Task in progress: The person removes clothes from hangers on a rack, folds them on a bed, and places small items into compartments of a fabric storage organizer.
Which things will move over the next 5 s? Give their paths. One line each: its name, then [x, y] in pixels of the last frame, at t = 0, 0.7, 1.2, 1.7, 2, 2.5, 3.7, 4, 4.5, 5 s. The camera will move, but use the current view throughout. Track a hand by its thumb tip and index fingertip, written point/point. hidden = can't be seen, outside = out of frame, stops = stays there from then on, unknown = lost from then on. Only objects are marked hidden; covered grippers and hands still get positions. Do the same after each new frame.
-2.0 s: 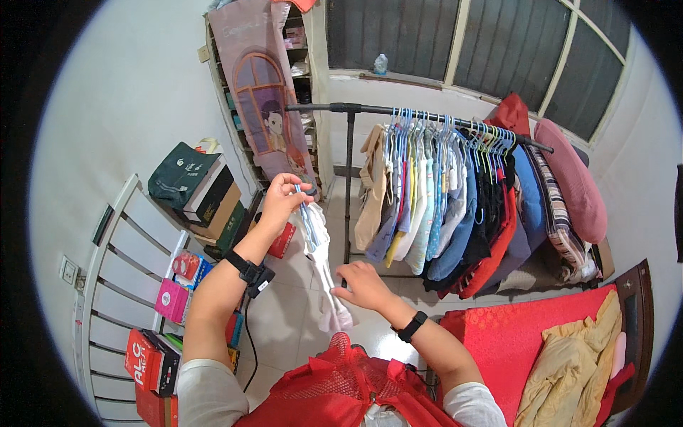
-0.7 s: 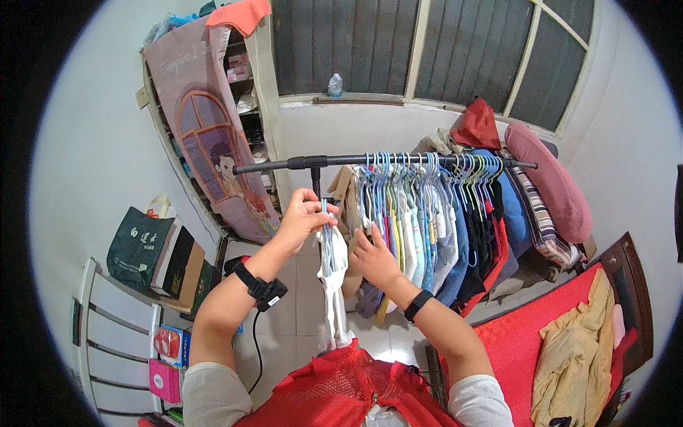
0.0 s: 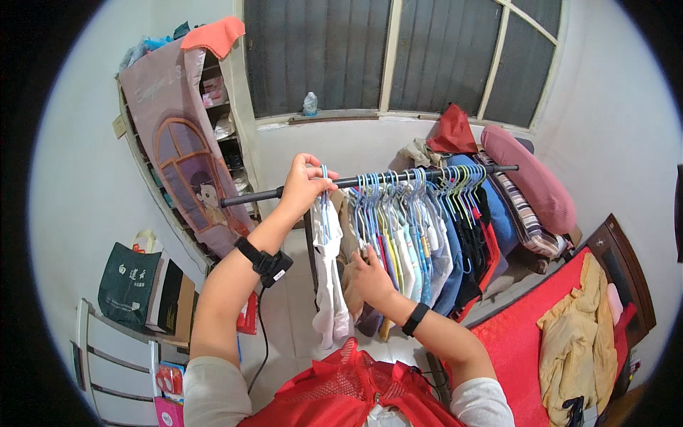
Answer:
white garments on blue hangers: [329, 256] [341, 250] [343, 249] [418, 363] stops
blue tote bag with pom-poms: hidden outside outside outside outside outside outside outside outside [572, 419]
left hand: [329, 181]/[318, 163] [324, 191]/[325, 180] [326, 199]/[336, 182] [475, 330]/[489, 320] [525, 416]/[532, 412] outside outside outside unknown
right hand: [360, 285]/[361, 278] [349, 293]/[336, 279] [351, 287]/[347, 280] [486, 369]/[494, 356] outside outside outside outside outside outside

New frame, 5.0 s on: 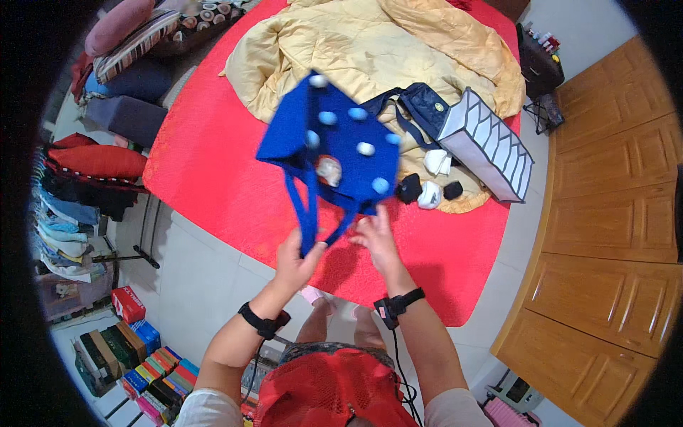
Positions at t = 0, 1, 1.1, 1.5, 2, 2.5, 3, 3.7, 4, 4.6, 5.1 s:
blue tote bag with pom-poms: [333, 144] [287, 187] [284, 188] [262, 164] [167, 198] [189, 207] [207, 210] [220, 234] [238, 254] [277, 272] [293, 274]
gray fabric compartment organizer: [488, 146] [487, 147] [484, 148] [464, 116] [270, 155] [265, 168] stops
folded black socks: [409, 189] [409, 189] [409, 189] [409, 189] [409, 189] [409, 189] [405, 186] [355, 219] [316, 222] stops
rolled white socks with dark print: [429, 195] [429, 195] [429, 195] [429, 195] [429, 195] [429, 195] [425, 191] [371, 214] [342, 226] stops
rolled black socks: [452, 190] [452, 190] [452, 190] [452, 190] [452, 190] [452, 190] [452, 190] [452, 190] [452, 190] [466, 229] [359, 210]
left hand: [322, 245]/[319, 230] [301, 236]/[292, 229] [296, 238]/[286, 232] [237, 207]/[208, 189] [176, 226]/[151, 213] [225, 242]/[209, 220] [256, 245]/[257, 248] [272, 284]/[273, 284] [298, 296]/[299, 295] [362, 280]/[353, 275] [366, 280]/[342, 276]
right hand: [364, 217]/[368, 206] [479, 174]/[489, 169] [477, 176]/[482, 179] [449, 149]/[457, 149] [256, 202]/[259, 174] [333, 210]/[350, 193] [407, 198]/[427, 180] [356, 223]/[366, 207] [367, 236]/[378, 213] [457, 230]/[470, 211] [432, 206]/[442, 187]

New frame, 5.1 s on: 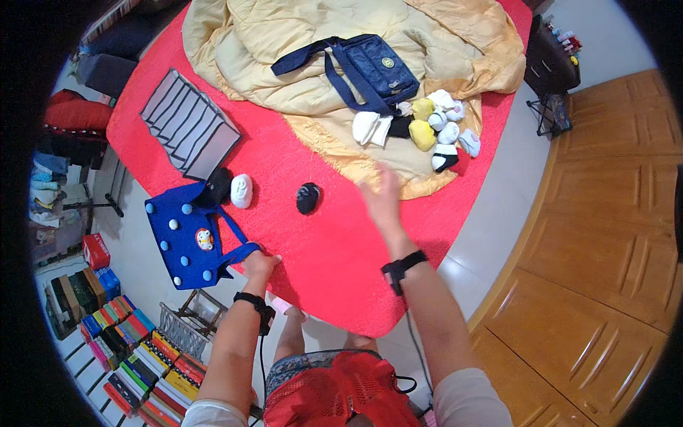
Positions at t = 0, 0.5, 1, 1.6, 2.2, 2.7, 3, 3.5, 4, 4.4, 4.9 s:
bunch of white, black and red socks: [450, 145] [446, 150] [439, 166] [389, 196] [277, 187] [278, 193] stops
bunch of white, yellow and black socks: [437, 109] [437, 109] [437, 109] [437, 109] [437, 109] [433, 112] [434, 119] [408, 135] [309, 168] stops
folded yellow socks: [422, 135] [422, 135] [422, 135] [422, 135] [422, 135] [422, 135] [422, 135] [422, 135] [422, 135] [361, 224] [316, 190]
rolled black-and-white socks: hidden hidden hidden hidden hidden hidden hidden hidden hidden [360, 251] [321, 231]
folded cream-white socks: hidden hidden hidden hidden hidden hidden hidden hidden [303, 179] [288, 201] [288, 201]
right hand: [357, 185]/[377, 164] [441, 139]/[460, 126] [441, 156]/[453, 147] [384, 188]/[403, 180] [278, 204]/[297, 175] [433, 106]/[455, 100] [434, 102]/[441, 100] [398, 116]/[410, 109] [292, 197]/[306, 158] [363, 219]/[384, 210] [354, 229]/[372, 200]

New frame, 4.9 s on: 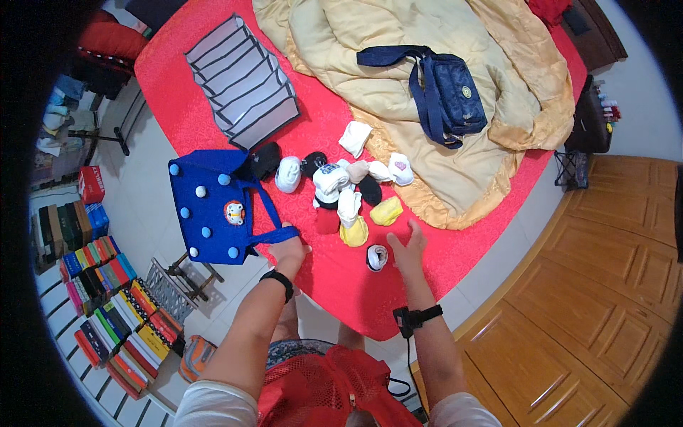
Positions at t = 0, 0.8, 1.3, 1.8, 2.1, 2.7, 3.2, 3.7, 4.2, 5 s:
blue tote bag with pom-poms: [211, 207] [212, 209] [214, 208] [195, 211] [152, 259] [90, 308] [83, 302] [62, 271] [54, 263] hidden
navy shoulder bag: [452, 94] [452, 94] [452, 96] [465, 85] [467, 78] [51, 270] hidden hidden hidden hidden
left hand: [309, 250]/[288, 232] [307, 251]/[286, 234] [308, 249]/[291, 232] [237, 228]/[238, 230] [107, 235]/[110, 233] [68, 292]/[70, 289] [63, 283]/[60, 280] [52, 257]/[48, 260] unknown
right hand: [387, 237]/[411, 215] [394, 189]/[419, 175] [426, 160]/[435, 152] [510, 86]/[512, 77] unknown

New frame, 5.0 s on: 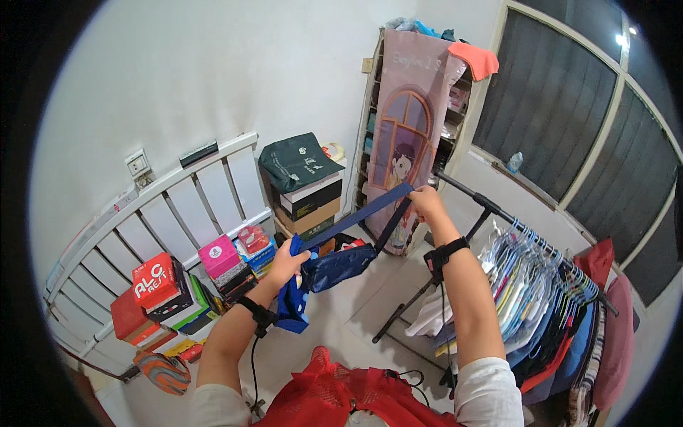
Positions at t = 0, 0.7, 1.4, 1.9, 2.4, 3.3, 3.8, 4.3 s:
blue tote bag with pom-poms: [292, 299] [353, 253] [388, 232] [394, 194] [408, 195] [386, 197] [415, 208] [430, 218]
navy shoulder bag: [339, 267] [399, 210] [446, 223] [434, 242] [434, 236] [433, 236] [431, 237] [446, 236]
left hand: [310, 252]/[304, 245] [379, 228]/[376, 225] [401, 209]/[407, 205] [412, 174]/[419, 169] [429, 164]/[434, 162] [404, 158]/[410, 157] [441, 170]/[452, 171] [455, 187]/[467, 188]
right hand: [412, 195]/[411, 197] [439, 146]/[437, 133] [470, 183]/[467, 176] [481, 185]/[483, 181] [471, 198]/[483, 196] [462, 197]/[473, 195] [463, 198]/[473, 199] [474, 202]/[479, 201]

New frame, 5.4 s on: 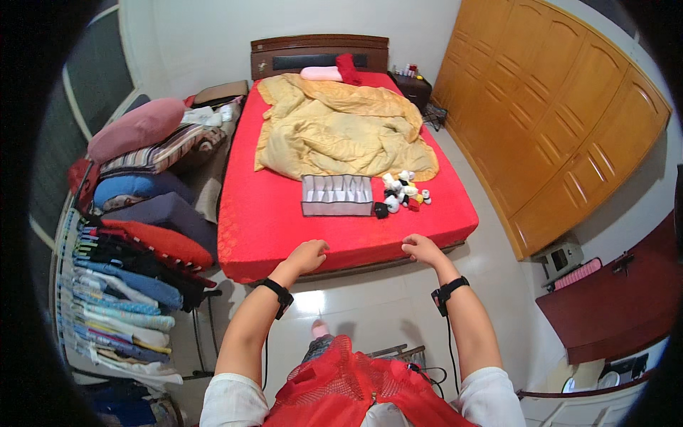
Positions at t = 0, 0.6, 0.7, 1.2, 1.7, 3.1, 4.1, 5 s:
gray fabric compartment organizer: [337, 195] [337, 195] [334, 196] [327, 203] [329, 213] stops
rolled black-and-white socks: [426, 196] [426, 196] [426, 196] [418, 198] [416, 206] [416, 176] stops
folded cream-white socks: [410, 190] [410, 190] [410, 190] [410, 190] [410, 190] [386, 184] stops
left hand: [321, 257]/[323, 249] [345, 226]/[348, 221] [345, 226]/[348, 221] [343, 225]/[344, 223] [378, 226]/[377, 221] [385, 191]/[381, 190] [392, 191]/[389, 191] [385, 193]/[376, 194]
right hand: [398, 248]/[400, 244] [398, 221]/[398, 222] [400, 221]/[400, 222] [415, 206]/[418, 199] [412, 207]/[411, 204] [392, 190]/[391, 180] [392, 192]/[391, 189] [392, 191]/[388, 187]

